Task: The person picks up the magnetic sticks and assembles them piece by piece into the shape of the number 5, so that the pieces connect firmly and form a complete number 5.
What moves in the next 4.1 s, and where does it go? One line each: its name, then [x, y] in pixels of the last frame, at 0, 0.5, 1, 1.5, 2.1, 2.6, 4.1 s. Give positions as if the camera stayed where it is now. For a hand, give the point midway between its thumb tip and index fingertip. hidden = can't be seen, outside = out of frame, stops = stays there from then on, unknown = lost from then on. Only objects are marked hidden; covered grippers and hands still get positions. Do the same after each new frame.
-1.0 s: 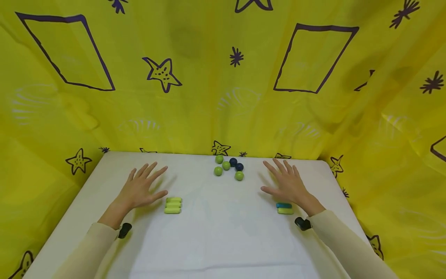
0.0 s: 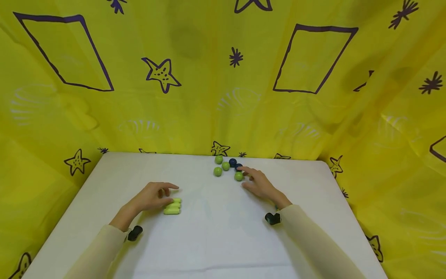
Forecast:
light green magnetic ball: [238, 177] [239, 176] [239, 178] [241, 180] [244, 186] [245, 187] [248, 188]
lime green magnetic stick: [174, 200] [175, 199] [174, 197] [177, 194] [199, 188] [219, 187] [236, 188]
left hand: [177, 196] [178, 196] [177, 198] [180, 195] [203, 190] [224, 188] [240, 190]
right hand: [243, 176] [243, 177] [243, 178] [244, 181] [247, 187] [248, 187] [250, 189]

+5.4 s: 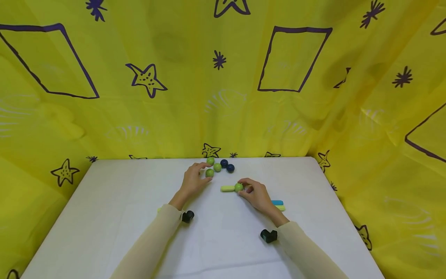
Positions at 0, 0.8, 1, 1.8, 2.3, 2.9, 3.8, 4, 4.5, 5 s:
light green magnetic ball: [239, 188] [239, 187] [239, 187] [237, 186] [237, 185] [237, 186] [235, 186] [234, 186] [229, 181] [229, 177]
lime green magnetic stick: [228, 188] [228, 188] [227, 188] [226, 186] [226, 186] [226, 187] [224, 188] [223, 187] [219, 182] [218, 178]
light green magnetic ball: [210, 173] [210, 173] [209, 173] [210, 180] [211, 187] [215, 187] [213, 188] [212, 188] [208, 182] [208, 178]
left hand: [214, 173] [214, 173] [214, 173] [214, 181] [216, 188] [220, 188] [218, 188] [216, 188] [213, 182] [212, 177]
right hand: [241, 188] [241, 188] [241, 187] [240, 186] [240, 186] [240, 185] [238, 187] [236, 187] [232, 181] [232, 177]

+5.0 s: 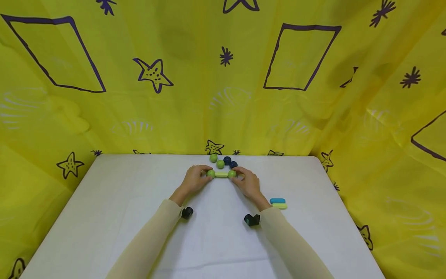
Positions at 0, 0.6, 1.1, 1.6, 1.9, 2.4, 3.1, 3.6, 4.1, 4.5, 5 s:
lime green magnetic stick: [168, 205] [168, 205] [168, 205] [168, 205] [168, 205] [170, 204] [170, 204] [171, 202] [171, 201] [172, 200] [182, 190]
left hand: [215, 174] [215, 173] [202, 176] [185, 192] [178, 198] [176, 201] [175, 205] [174, 204] [176, 202] [177, 202] [187, 192]

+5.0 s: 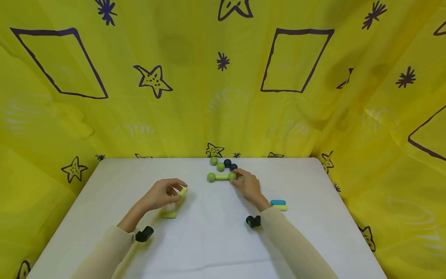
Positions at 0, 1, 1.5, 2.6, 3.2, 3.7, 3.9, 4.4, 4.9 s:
lime green magnetic stick: [182, 192] [203, 185] [209, 185] [211, 186] stops
left hand: [187, 194] [208, 184] [214, 184] [216, 186] [216, 187] stops

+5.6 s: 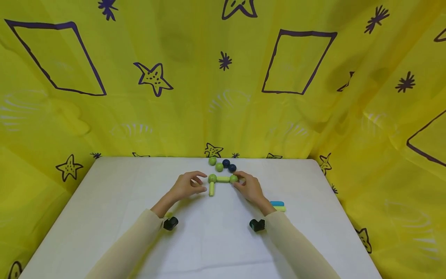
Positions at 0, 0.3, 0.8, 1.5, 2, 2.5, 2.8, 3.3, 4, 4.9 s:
light green magnetic ball: [213, 161] [213, 161] [213, 161] [213, 161] [213, 161] [212, 162] [210, 163] [207, 162] [203, 176] [208, 197]
left hand: [209, 184] [208, 179] [209, 163] [216, 161] [217, 162] [216, 163] [215, 163] [211, 163] [206, 177] [212, 199]

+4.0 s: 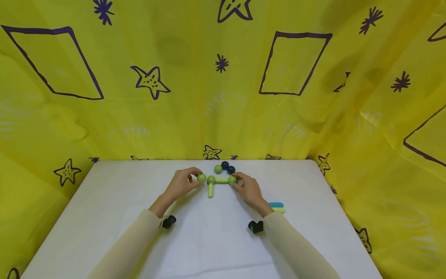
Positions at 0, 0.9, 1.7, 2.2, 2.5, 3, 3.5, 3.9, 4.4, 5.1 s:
light green magnetic ball: [201, 178] [207, 199] [206, 201] [206, 202] [205, 202] [205, 202] [205, 202] [206, 203] [205, 202] [210, 200]
left hand: [205, 179] [211, 201] [211, 203] [211, 203] [210, 204] [210, 204] [210, 204] [210, 204] [210, 204] [215, 202]
right hand: [235, 180] [235, 180] [234, 177] [226, 177] [218, 187] [214, 191] [213, 193] [213, 192] [215, 187] [215, 188]

